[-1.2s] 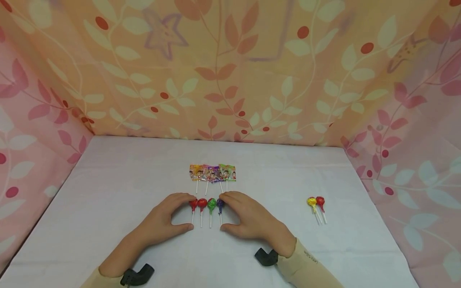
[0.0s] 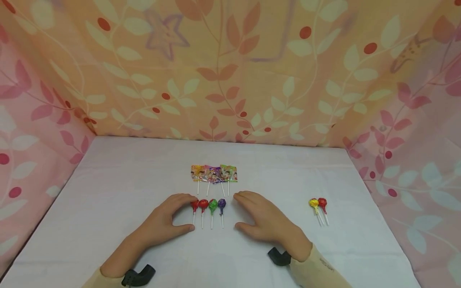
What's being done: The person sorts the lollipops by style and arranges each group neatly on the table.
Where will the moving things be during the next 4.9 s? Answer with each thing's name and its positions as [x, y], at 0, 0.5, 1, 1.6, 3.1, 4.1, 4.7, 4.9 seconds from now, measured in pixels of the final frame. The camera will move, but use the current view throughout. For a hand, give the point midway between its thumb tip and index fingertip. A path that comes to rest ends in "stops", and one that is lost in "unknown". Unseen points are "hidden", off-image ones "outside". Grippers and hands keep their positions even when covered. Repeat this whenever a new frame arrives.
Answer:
yellow round lollipop: [314, 205] [314, 205] [314, 205] [314, 205] [314, 205] [313, 202] [307, 201] [304, 200]
right hand: [234, 211] [241, 212] [254, 209] [272, 205] [304, 199] [310, 202] [304, 202] [302, 201]

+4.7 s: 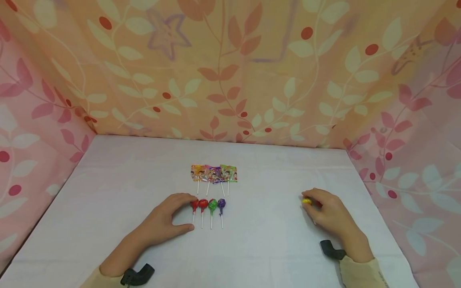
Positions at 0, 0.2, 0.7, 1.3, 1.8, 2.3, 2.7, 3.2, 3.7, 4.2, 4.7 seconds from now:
yellow round lollipop: [307, 202] [304, 201] [299, 201] [290, 200] [277, 196] [265, 196] [255, 196] [245, 198] [236, 201] [230, 203] [229, 203]
right hand: [304, 202] [301, 202] [297, 201] [288, 200] [274, 196] [262, 196] [252, 196] [241, 199] [232, 202] [225, 203] [224, 203]

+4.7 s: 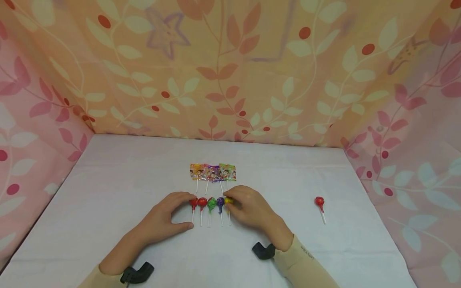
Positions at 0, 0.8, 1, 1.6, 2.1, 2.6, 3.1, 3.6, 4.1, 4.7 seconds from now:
right hand: [223, 202] [223, 202] [223, 202] [224, 201] [229, 201] [235, 201] [241, 201] [253, 201] [264, 201] [276, 200]

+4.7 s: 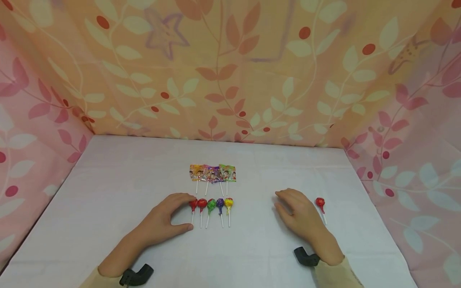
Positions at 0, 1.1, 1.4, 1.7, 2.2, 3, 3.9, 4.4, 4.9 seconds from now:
red round lollipop: [320, 204] [320, 204] [320, 204] [320, 204] [320, 204] [320, 202] [320, 201] [316, 200] [310, 199]
right hand: [276, 201] [292, 198] [299, 198] [303, 198] [309, 197] [317, 199] [317, 200] [313, 199] [307, 199]

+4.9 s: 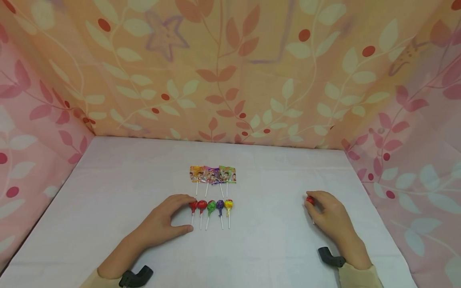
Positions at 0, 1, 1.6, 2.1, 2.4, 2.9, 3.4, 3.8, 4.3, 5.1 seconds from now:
red round lollipop: [310, 201] [298, 199] [284, 196] [272, 197] [264, 197] [250, 199] [241, 200] [238, 202] stops
right hand: [307, 200] [295, 198] [280, 197] [267, 197] [259, 197] [245, 199] [235, 201] [233, 201] stops

